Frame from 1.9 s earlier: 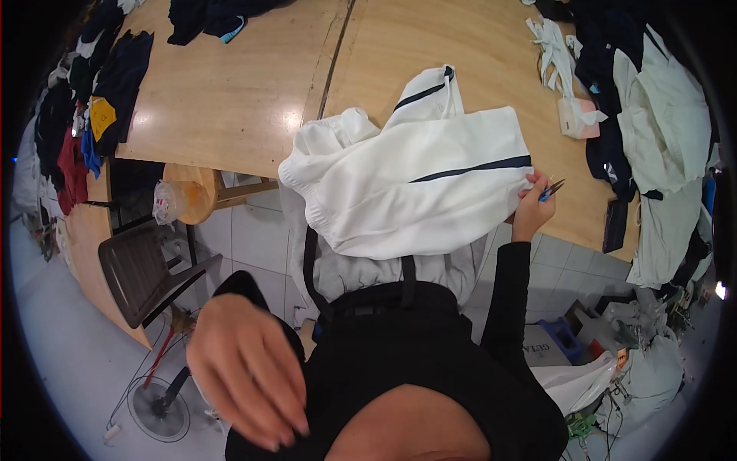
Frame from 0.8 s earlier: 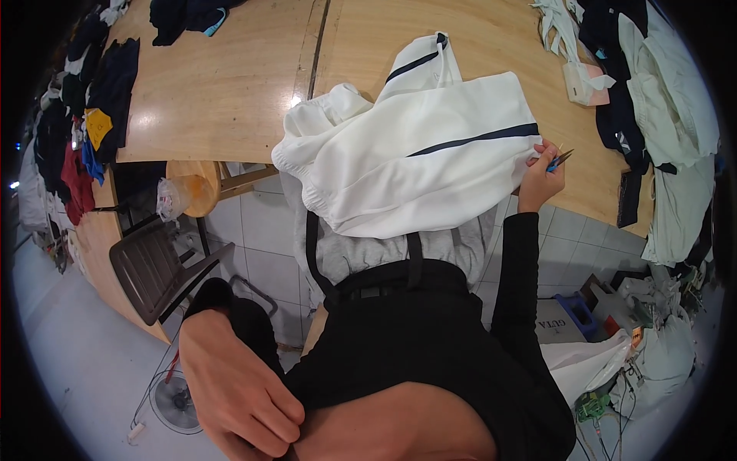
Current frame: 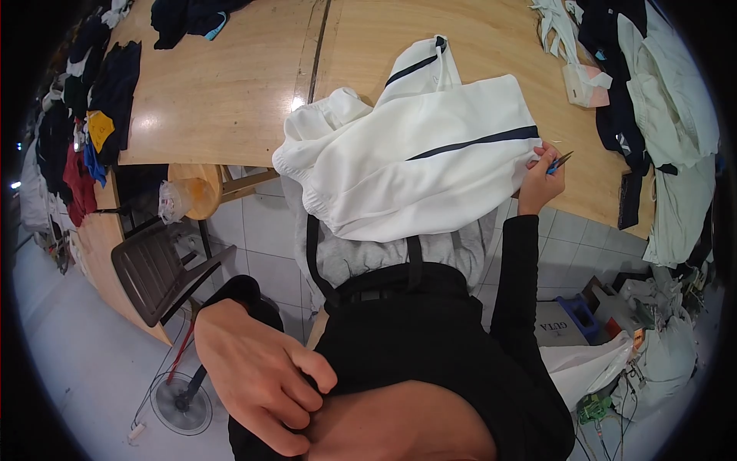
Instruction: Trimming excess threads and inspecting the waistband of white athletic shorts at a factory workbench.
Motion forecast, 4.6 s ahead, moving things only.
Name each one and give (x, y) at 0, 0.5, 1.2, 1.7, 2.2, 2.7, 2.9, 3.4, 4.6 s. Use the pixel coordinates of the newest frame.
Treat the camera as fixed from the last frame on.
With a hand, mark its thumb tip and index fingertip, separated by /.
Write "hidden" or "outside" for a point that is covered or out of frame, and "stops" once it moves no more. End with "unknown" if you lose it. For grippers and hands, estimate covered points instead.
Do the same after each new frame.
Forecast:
white shorts with navy stripes: (405, 153) (405, 153) (405, 153) (405, 153) (405, 153) (405, 153) (410, 156) (434, 146) (440, 145)
blue thread snips: (558, 164) (554, 164) (553, 161) (556, 163) (559, 165) (563, 165) (562, 161) (584, 199) (536, 192)
left hand: (289, 432)/(294, 431) outside/(259, 458) outside/(243, 454) (315, 456)/(351, 412) (389, 331)/(404, 296) (349, 208)/(342, 208) (334, 199)/(323, 199) (354, 188)/(352, 172) (352, 146)/(347, 123)
right hand: (550, 150)/(543, 146) (550, 150)/(541, 146) (548, 150)/(540, 146) (550, 150)/(542, 146) (552, 151)/(544, 146) (554, 151)/(547, 145) (555, 148)/(547, 143) (572, 181)/(563, 176) (510, 178)/(511, 188)

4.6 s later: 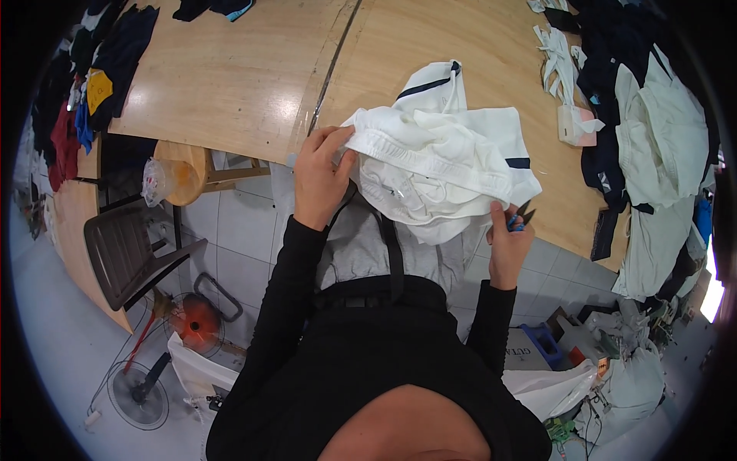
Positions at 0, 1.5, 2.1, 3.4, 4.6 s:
white shorts with navy stripes: (435, 164) (427, 168) (441, 160) (462, 166) (462, 166)
blue thread snips: (521, 218) (565, 228) (547, 243) (580, 224) (466, 218)
left hand: (353, 151)/(353, 129) (219, 152)/(266, 126) (231, 149)/(297, 123) (318, 142)/(328, 129) (329, 147)/(333, 98)
right hand: (498, 202)/(497, 212) (565, 210)/(555, 199) (558, 216)/(556, 211) (553, 210)/(560, 187) (429, 234)/(430, 213)

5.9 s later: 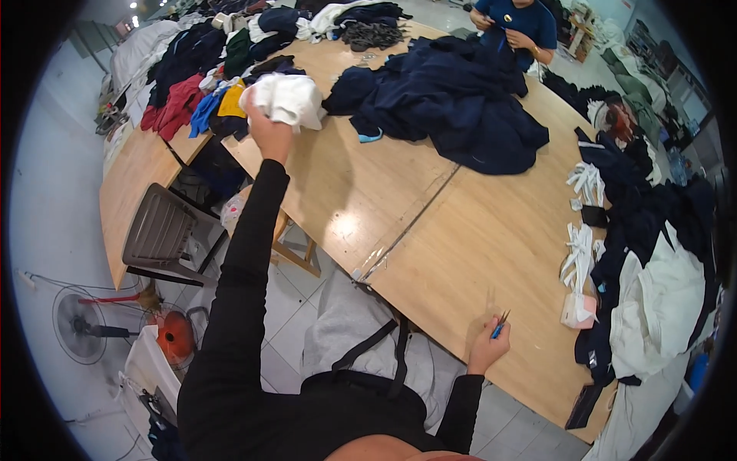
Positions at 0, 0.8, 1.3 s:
white shorts with navy stripes: (284, 99) (286, 132) (286, 132)
blue thread snips: (500, 326) (506, 307) (489, 302)
left hand: (281, 105)/(247, 91) outside/(350, 453) (449, 365)/(459, 337)
right hand: (494, 315)/(492, 317) (499, 301)/(495, 305) (483, 292)/(483, 296)

